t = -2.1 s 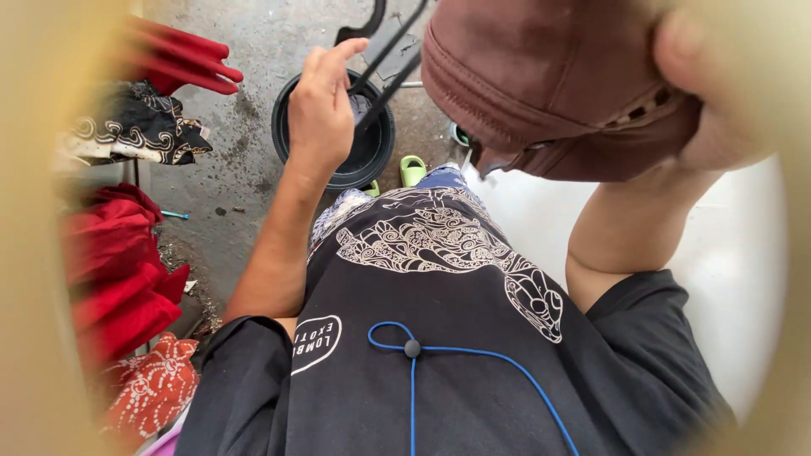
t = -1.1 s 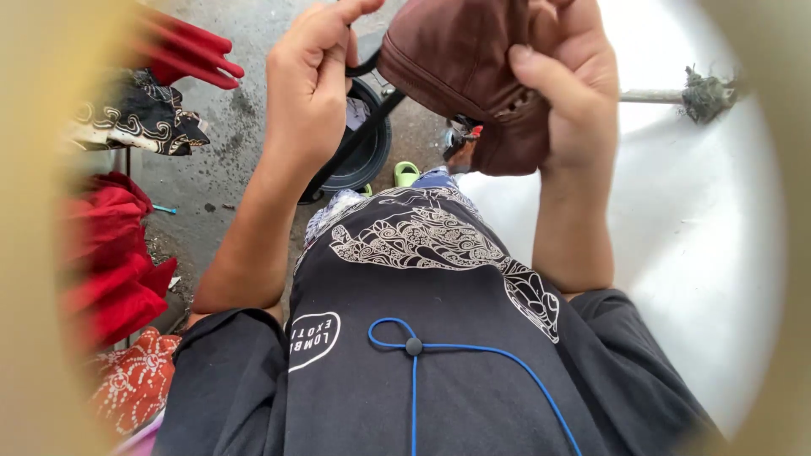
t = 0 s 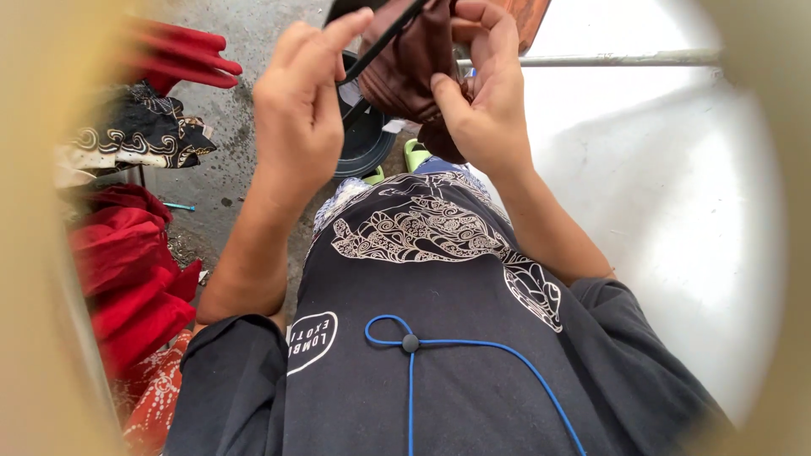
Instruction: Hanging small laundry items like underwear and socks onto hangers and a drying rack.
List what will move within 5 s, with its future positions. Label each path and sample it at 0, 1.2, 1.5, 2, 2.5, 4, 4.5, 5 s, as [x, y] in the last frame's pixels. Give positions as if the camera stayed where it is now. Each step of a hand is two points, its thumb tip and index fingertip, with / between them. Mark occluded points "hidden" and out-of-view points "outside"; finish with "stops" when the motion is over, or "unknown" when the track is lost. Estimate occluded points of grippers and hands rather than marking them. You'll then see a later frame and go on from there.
brown bra: [405, 70] [417, 81] [431, 85] [442, 80] [446, 70] [399, 131] [387, 91] outside
black plastic hanger: [384, 41] [405, 66] [404, 74] [397, 67] [412, 37] [366, 71] outside outside
left hand: [326, 62]/[358, 24] [353, 93]/[384, 61] [349, 89]/[380, 60] [325, 58]/[366, 32] [321, 22]/[368, 2] [270, 90]/[221, 20] [301, 54]/outside outside
right hand: [436, 75]/[453, 16] [453, 37]/[467, 42] [458, 48]/[471, 33] [451, 50]/[481, 20] [472, 58]/[473, 25] [524, 78]/[528, 51] [517, 7]/outside outside

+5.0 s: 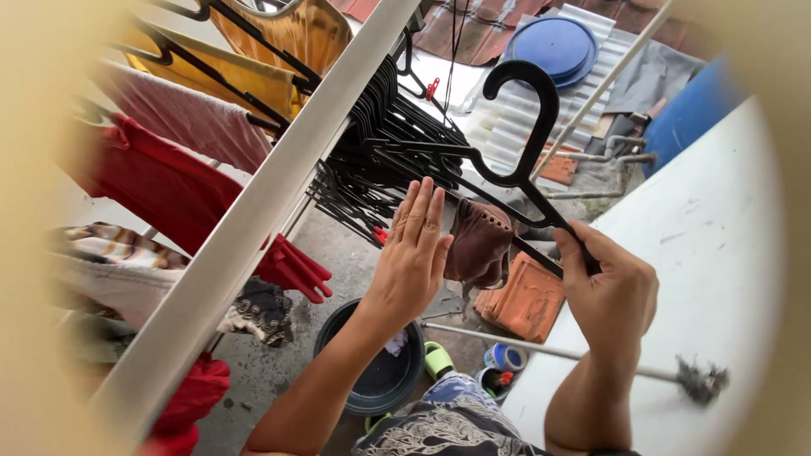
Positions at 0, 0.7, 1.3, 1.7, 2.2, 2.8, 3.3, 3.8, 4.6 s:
brown bra: [479, 243] [464, 216] [447, 200] [446, 215] [443, 214] [399, 128] [350, 97] [280, 65] [270, 63]
black plastic hanger: [497, 184] [466, 133] [452, 98] [452, 115] [429, 99] [409, 49] [321, 14] outside [214, 6]
left hand: [450, 239]/[439, 193] [448, 207]/[425, 160] [437, 191]/[405, 152] [390, 154]/[355, 113] [386, 114]/[351, 78] [357, 97]/[325, 72] [370, 117]/[327, 89] [359, 128]/[310, 93] [342, 140]/[299, 113]
right hand: [562, 234]/[571, 224] [531, 169]/[543, 156] [510, 130]/[519, 114] [518, 140]/[530, 123] [507, 129]/[518, 109] [496, 92]/[506, 78] [412, 50]/[418, 34] outside outside

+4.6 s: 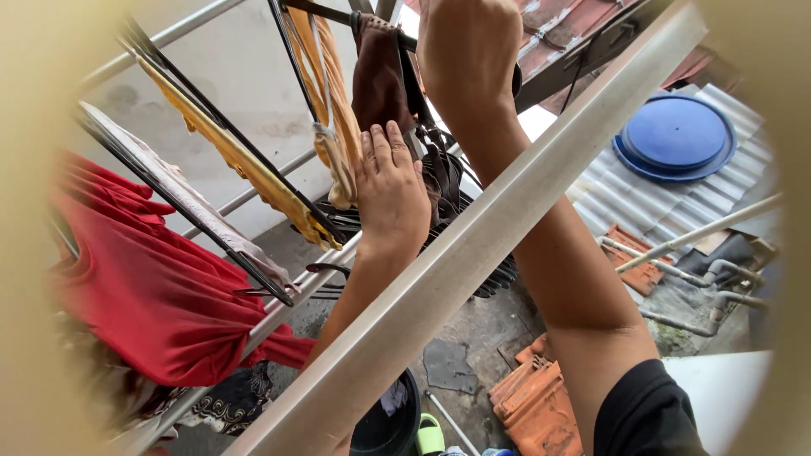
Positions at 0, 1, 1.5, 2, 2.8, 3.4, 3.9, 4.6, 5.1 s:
brown bra: [383, 76] [384, 92] hidden hidden hidden hidden hidden hidden hidden
dark gray hanger with red clothespin: hidden hidden hidden hidden hidden hidden hidden [440, 323] [410, 368]
left hand: [419, 162]/[389, 126] [400, 189]/[368, 138] [395, 173]/[396, 144] [429, 166]/[432, 137] [408, 193]/[406, 160] [389, 183]/[381, 149] [390, 195]/[383, 158] [416, 326]/[428, 304] [393, 364]/[395, 355]
right hand: outside/[442, 17] [394, 101]/[416, 84] unknown

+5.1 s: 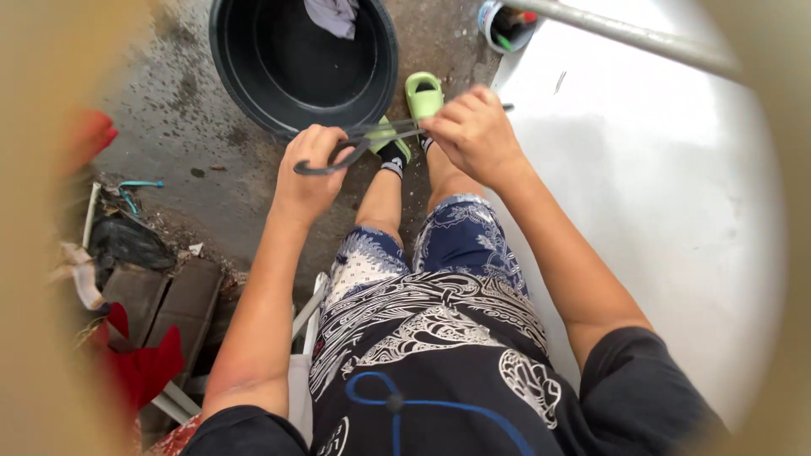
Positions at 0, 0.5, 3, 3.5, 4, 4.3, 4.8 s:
dark gray hanger with red clothespin: [374, 137] [355, 109] [304, 84] [318, 79] [312, 81] [272, 55] outside
white ribbed sock: [332, 15] [332, 15] hidden [356, 115] [410, 92] [350, 125] [330, 97]
left hand: [350, 150]/[344, 139] [337, 130]/[337, 120] [308, 91]/[308, 85] [311, 118]/[302, 114] [309, 137]/[325, 116] [295, 133]/[318, 119] [269, 73]/[303, 82]
right hand: [434, 131]/[428, 124] [422, 76]/[420, 42] unknown

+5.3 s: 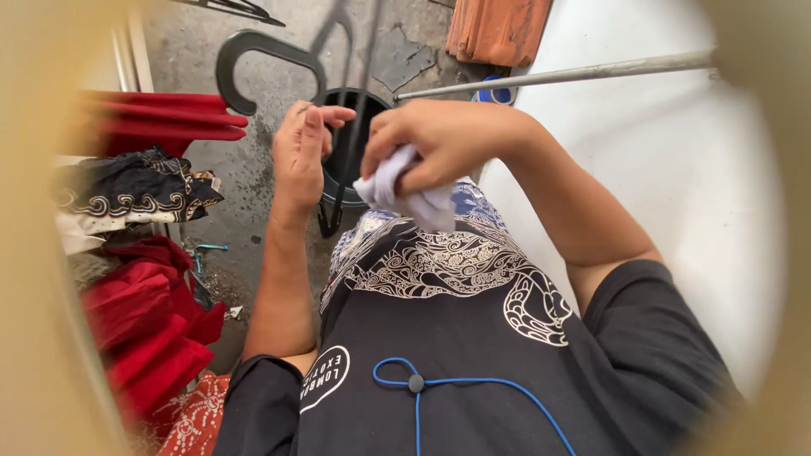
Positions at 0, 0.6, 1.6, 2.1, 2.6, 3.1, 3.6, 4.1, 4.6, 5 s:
dark gray hanger with red clothespin: [329, 70] [292, 23] [277, 25] [307, 194] [344, 127] [349, 134] [355, 122] [346, 122] [332, 123] [329, 116]
white ribbed sock: [405, 187] [342, 102] [323, 103] [331, 75] [307, 91] [309, 111] [322, 112] [323, 112] [297, 134] [293, 138]
white sock with black logo: hidden hidden [350, 97] [378, 54] [412, 61] [409, 64] [405, 83] [374, 107] [375, 101] [406, 83]
left hand: [313, 114]/[342, 117] [334, 108]/[334, 96] [297, 88]/[310, 82] [318, 82]/[317, 77] [324, 78]/[317, 78] [286, 81]/[318, 90] [306, 82]/[337, 90] [314, 76]/[332, 89] [274, 73]/[304, 95] [262, 66]/[289, 82]
right hand: [404, 183]/[365, 168] [361, 91]/[388, 25] [378, 139]/[389, 88] [417, 58]/[410, 50] [470, 33]/[467, 45] [423, 45]/outside [421, 45]/[436, 31] [376, 81]/[400, 74] [379, 72]/[405, 55] [423, 54]/[456, 12]

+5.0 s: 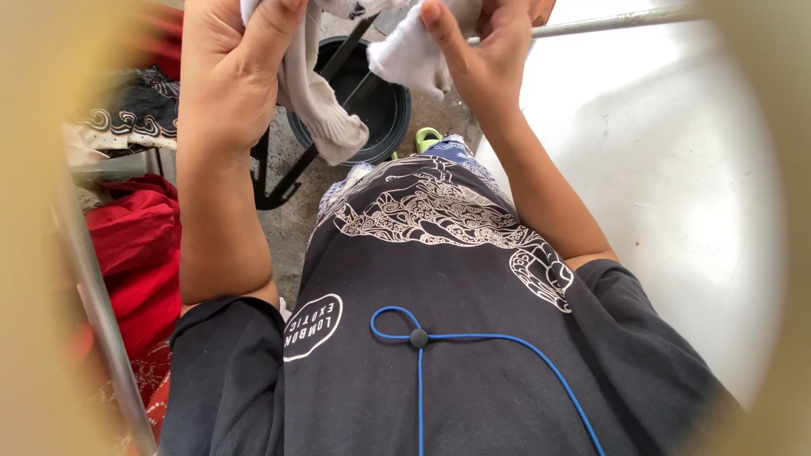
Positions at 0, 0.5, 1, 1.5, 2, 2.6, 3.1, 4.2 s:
dark gray hanger with red clothespin: [345, 61] [354, 73] [354, 90] [348, 84] [337, 76] [347, 83] [352, 82] [311, 164]
white ribbed sock: [307, 79] [321, 80] [325, 82] [322, 88] [309, 90] [318, 98] [317, 97] [366, 112]
white sock with black logo: [416, 53] [415, 53] [398, 55] [379, 57] [381, 82] [417, 76] [428, 59] [382, 60]
left hand: outside/[309, 22] [318, 25]/[340, 47] [317, 27]/[339, 53] [314, 28]/[330, 52] [290, 20]/[309, 38] [308, 27]/[324, 49] [304, 23]/[317, 56] [371, 90]/[364, 54]
right hand: [436, 23]/outside outside/[468, 9] unknown

